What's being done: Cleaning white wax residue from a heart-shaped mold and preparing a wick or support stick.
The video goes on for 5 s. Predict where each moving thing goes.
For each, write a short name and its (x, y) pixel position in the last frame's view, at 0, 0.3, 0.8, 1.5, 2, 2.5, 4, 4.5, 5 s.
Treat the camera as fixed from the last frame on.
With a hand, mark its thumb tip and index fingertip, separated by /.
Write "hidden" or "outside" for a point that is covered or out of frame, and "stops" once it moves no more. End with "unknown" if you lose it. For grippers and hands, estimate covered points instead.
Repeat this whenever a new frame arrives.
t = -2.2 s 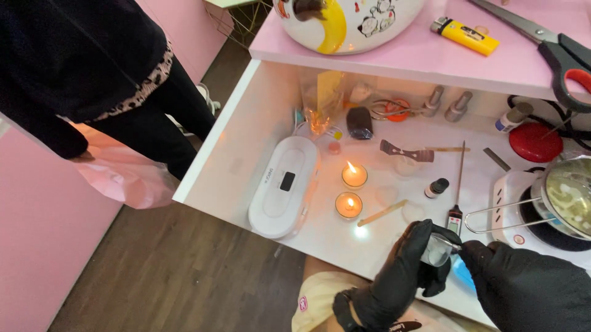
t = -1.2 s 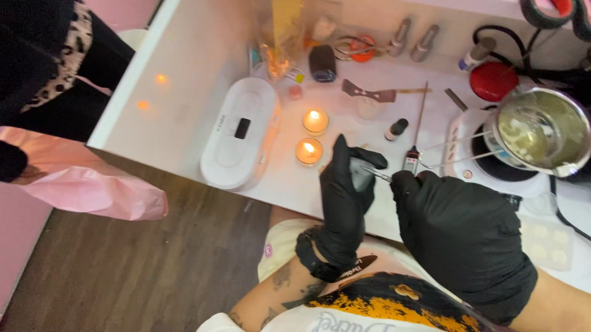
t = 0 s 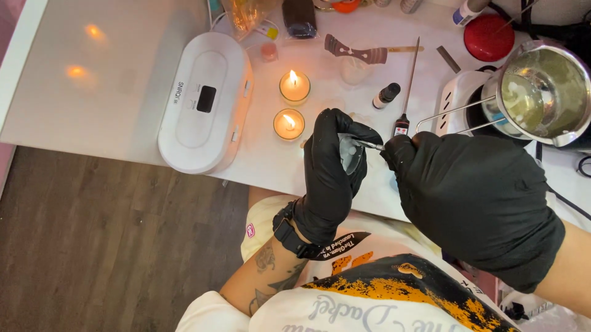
clear heart-shaped mold with wax residue: (349, 153) (348, 157) (358, 149) (368, 160) (388, 187) (379, 225) (369, 194) (375, 212) (377, 194)
thin metal scraper tool: (372, 146) (374, 154) (376, 145) (382, 154) (412, 190) (400, 202) (382, 193) (390, 203) (392, 200)
left hand: (347, 121)/(361, 135) (350, 130)/(369, 149) (351, 121)/(367, 130) (383, 148)/(376, 128) (369, 154)/(394, 169) (373, 162)/(393, 228) (338, 165)/(396, 175) (350, 177)/(378, 189) (374, 157)/(400, 202)
right hand: (411, 165)/(407, 146) (409, 177)/(415, 153) (413, 171)/(425, 149) (414, 174)/(428, 166) (426, 206)/(430, 191) (392, 220)/(383, 197) (407, 237)/(408, 191) (420, 247)/(427, 192) (425, 235)/(419, 197)

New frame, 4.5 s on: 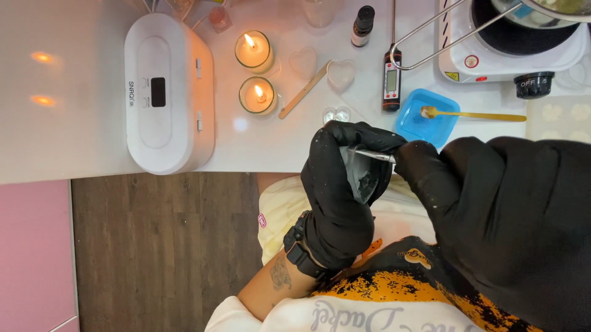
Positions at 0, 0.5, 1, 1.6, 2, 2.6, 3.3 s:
clear heart-shaped mold with wax residue: (361, 172) (356, 151) (363, 168) (383, 188) (371, 173) (373, 167) (379, 169)
thin metal scraper tool: (382, 157) (389, 151) (387, 158) (425, 185) (422, 153) (401, 150) (390, 156)
left hand: (316, 139)/(366, 142) (342, 105)/(388, 155) (393, 178)/(371, 122) (394, 166)/(402, 200) (373, 135)/(396, 196) (363, 138)/(392, 158) (397, 177)/(383, 148)
right hand: (431, 202)/(425, 133) (438, 186)/(422, 140) (431, 216)/(422, 159) (475, 209)/(442, 165) (450, 201)/(440, 149) (439, 186)/(440, 159) (436, 189)/(435, 158)

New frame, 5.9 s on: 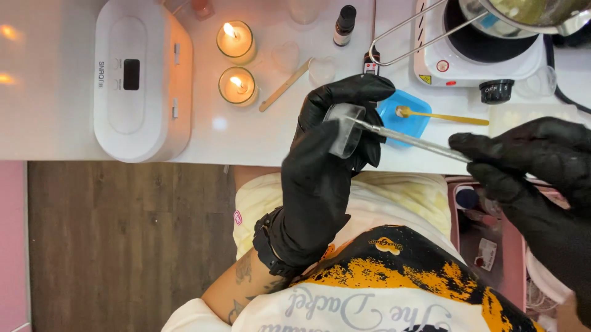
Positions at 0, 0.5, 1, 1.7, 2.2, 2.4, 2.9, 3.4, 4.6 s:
clear heart-shaped mold with wax residue: (344, 129) (345, 145) (358, 139) (357, 141) (361, 147) (363, 150) (367, 155) (363, 153) (386, 154)
thin metal scraper tool: (429, 147) (362, 134) (378, 123) (375, 122) (376, 127) (375, 134) (361, 182) (401, 150) outside
left hand: (354, 126)/(370, 92) (366, 133)/(366, 119) (381, 126)/(381, 130) (391, 142)/(378, 119) (385, 149)/(381, 123) (395, 158)/(390, 127) (386, 153)/(397, 166) (383, 145)/(388, 149) (393, 124)/(381, 161)
right hand: (536, 170)/(515, 148) (404, 181)/(410, 128) (408, 149)/(427, 128) (400, 142)/(416, 132) (400, 147)/(410, 131) (400, 149)/(414, 137) (385, 205)/(391, 171) (416, 157)/(429, 147) outside

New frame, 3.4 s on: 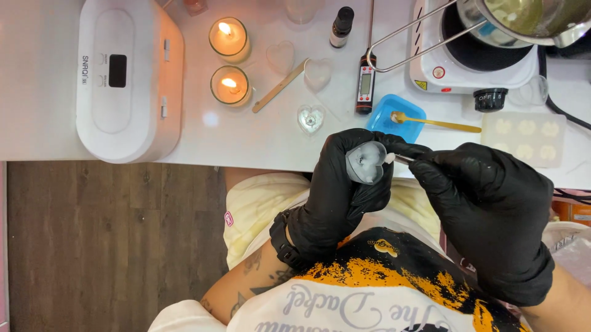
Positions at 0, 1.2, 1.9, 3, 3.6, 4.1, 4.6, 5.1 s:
clear heart-shaped mold with wax residue: (366, 162) (389, 163) (387, 171) (384, 168) (383, 168) (385, 170) (380, 167) (373, 168)
thin metal scraper tool: (404, 160) outside (481, 137) (482, 128) (481, 125) (494, 129) (404, 170) (394, 155)
black hot plate knob: (489, 100) (489, 100) (482, 114) (483, 105) (483, 103) stops
left hand: (387, 155)/(391, 159) (397, 132)/(384, 170) (400, 150)/(429, 183) (411, 165)/(435, 178) (399, 153)/(426, 176) (414, 178)/(435, 184) (396, 154)/(405, 171) (364, 139)/(389, 162)
right hand: (420, 168)/(433, 158) outside (459, 124)/(484, 121) (460, 117)/(487, 120) (458, 116)/(489, 120) (463, 124)/(503, 121) (441, 198)/(428, 162) (427, 180)/(423, 153)

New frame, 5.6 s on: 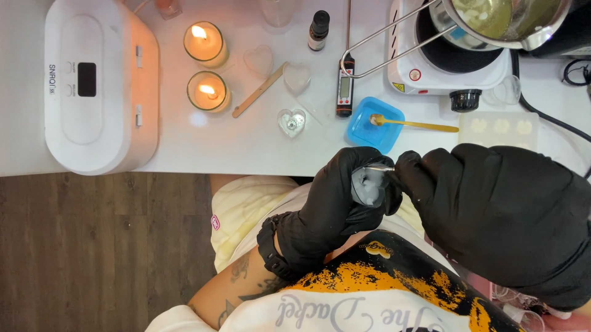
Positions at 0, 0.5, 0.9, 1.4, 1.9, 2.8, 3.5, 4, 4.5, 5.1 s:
clear heart-shaped mold with wax residue: (369, 185) (379, 199) (385, 194) (376, 196) (384, 136) (354, 136) (366, 131) (364, 115) (361, 112) (355, 126)
thin metal scraper tool: (385, 170) (391, 180) (393, 181) hidden hidden (373, 136) (379, 131) (392, 114) (380, 110) (376, 115)
left hand: (382, 197)/(376, 159) (386, 212)/(386, 174) (388, 176)/(401, 183) (385, 196)/(388, 188) (413, 139)/(394, 118) (349, 122)/(369, 128) (376, 127)/(357, 91) (358, 112)/(378, 95) (356, 115)/(372, 101) (352, 116)/(366, 111)
right hand: (445, 183)/(429, 145) (438, 212)/(411, 166) (419, 224)/(407, 185) (410, 191)/(423, 183) (417, 150)/(419, 140) (385, 155)/(388, 149) (393, 154)/(400, 137) (412, 154)/(411, 118) (395, 145)/(403, 114) (417, 139)/(415, 113)

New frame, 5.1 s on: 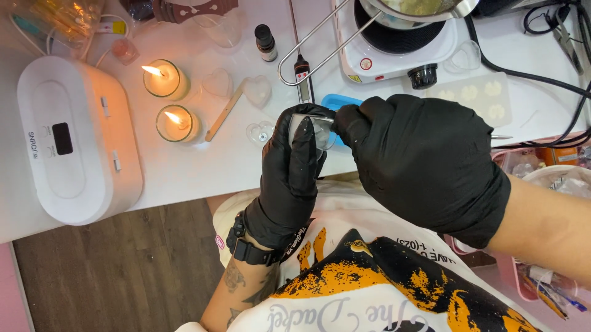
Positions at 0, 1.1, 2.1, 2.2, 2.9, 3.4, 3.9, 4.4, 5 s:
clear heart-shaped mold with wax residue: (310, 132) (299, 131) (314, 142) (309, 138) (325, 148) (319, 150) (325, 153) (329, 156) (328, 150)
thin metal scraper tool: (324, 119) (332, 117) (340, 138) (338, 134) (342, 133) (337, 132) (344, 137) (351, 142) (353, 137)
left hand: (303, 124)/(320, 115) (318, 113)/(321, 105) (276, 117)/(329, 109) (267, 116)/(324, 102) (305, 114)/(329, 124) (305, 109)/(328, 123) (318, 118)/(337, 125) (318, 117)/(344, 137) (352, 133)/(349, 133)
right hand: (368, 133)/(360, 108) (360, 155)/(356, 121) (371, 161)/(369, 122) (374, 160)/(370, 124) (374, 146)/(371, 126) (375, 151)/(363, 123) (379, 156)/(367, 130) (381, 160)/(378, 140) (382, 153)/(379, 138)

